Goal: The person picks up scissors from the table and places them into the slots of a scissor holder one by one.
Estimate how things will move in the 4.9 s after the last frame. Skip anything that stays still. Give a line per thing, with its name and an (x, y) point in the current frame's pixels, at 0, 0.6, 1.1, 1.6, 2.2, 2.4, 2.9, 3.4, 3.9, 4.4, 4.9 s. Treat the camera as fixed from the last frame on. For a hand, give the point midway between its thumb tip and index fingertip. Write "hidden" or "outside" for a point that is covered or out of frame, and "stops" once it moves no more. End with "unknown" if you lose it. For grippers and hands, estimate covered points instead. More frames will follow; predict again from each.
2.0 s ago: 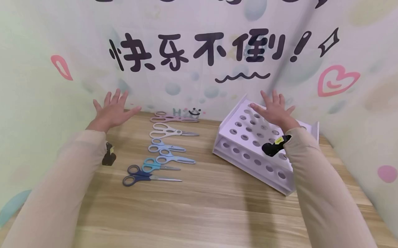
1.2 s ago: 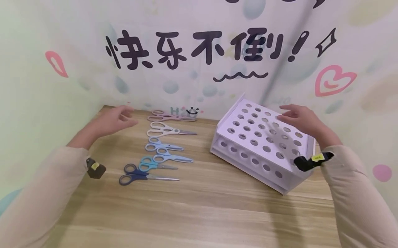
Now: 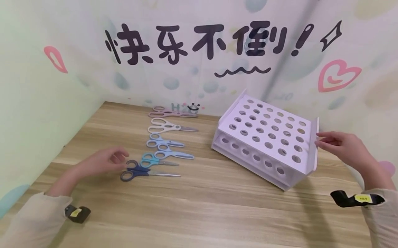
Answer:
navy blue scissors: (146, 173) (146, 173) (146, 173) (146, 173) (145, 172) (145, 170) (148, 164) (155, 159) (167, 154) (187, 135) (212, 122)
left hand: (128, 161) (126, 173) (127, 177) (128, 177) (125, 177) (124, 173) (126, 161) (135, 151) (154, 141) (176, 119) (203, 103)

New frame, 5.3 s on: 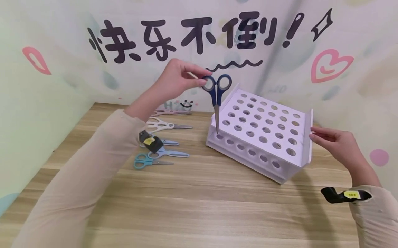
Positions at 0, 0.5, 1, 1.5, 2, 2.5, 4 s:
navy blue scissors: (216, 102) (230, 88) (235, 87) (231, 99) (233, 107) stops
left hand: (208, 78) (223, 64) (230, 66) (228, 79) (231, 89) (232, 92) (229, 90)

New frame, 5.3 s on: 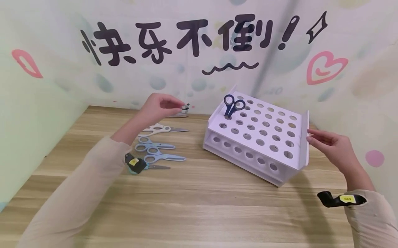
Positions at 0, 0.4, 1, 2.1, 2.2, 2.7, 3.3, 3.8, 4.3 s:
left hand: (182, 108) (167, 122) (149, 142) (132, 169) (132, 170) (134, 171) (133, 170) (132, 168) (131, 161)

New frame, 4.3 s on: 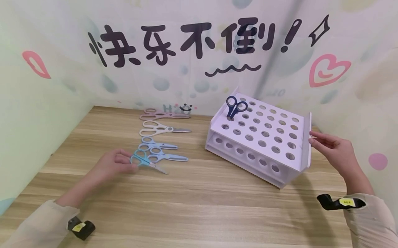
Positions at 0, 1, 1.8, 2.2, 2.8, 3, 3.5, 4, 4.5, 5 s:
turquoise scissors: (148, 163) (153, 161) (169, 144) (183, 128) (216, 112) (226, 108) (240, 108) (257, 107) (259, 116) (256, 122)
left hand: (135, 161) (142, 150) (162, 131) (176, 113) (209, 93) (219, 91) (236, 91) (254, 92) (259, 102) (254, 111)

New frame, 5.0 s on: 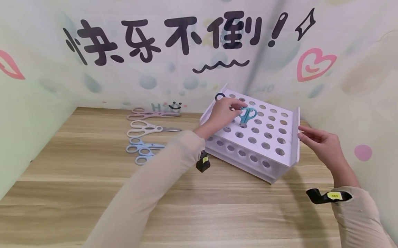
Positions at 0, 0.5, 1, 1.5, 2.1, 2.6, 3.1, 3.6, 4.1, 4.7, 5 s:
left hand: (243, 108) (242, 113) (240, 114) (240, 115) (236, 112) (227, 105) (203, 105) (178, 118) (159, 133) (143, 147) (139, 153)

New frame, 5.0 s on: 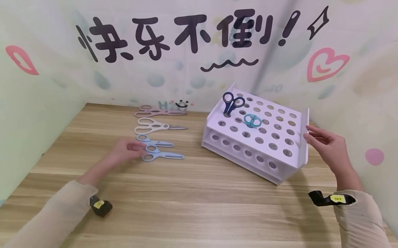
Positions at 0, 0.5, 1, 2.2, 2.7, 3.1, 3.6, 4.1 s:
light blue scissors: (160, 154) (160, 154) (160, 154) (158, 151) (159, 148) (160, 147) (166, 144) (176, 136)
left hand: (146, 150) (146, 155) (147, 157) (146, 153) (146, 148) (147, 144) (153, 138) (166, 130)

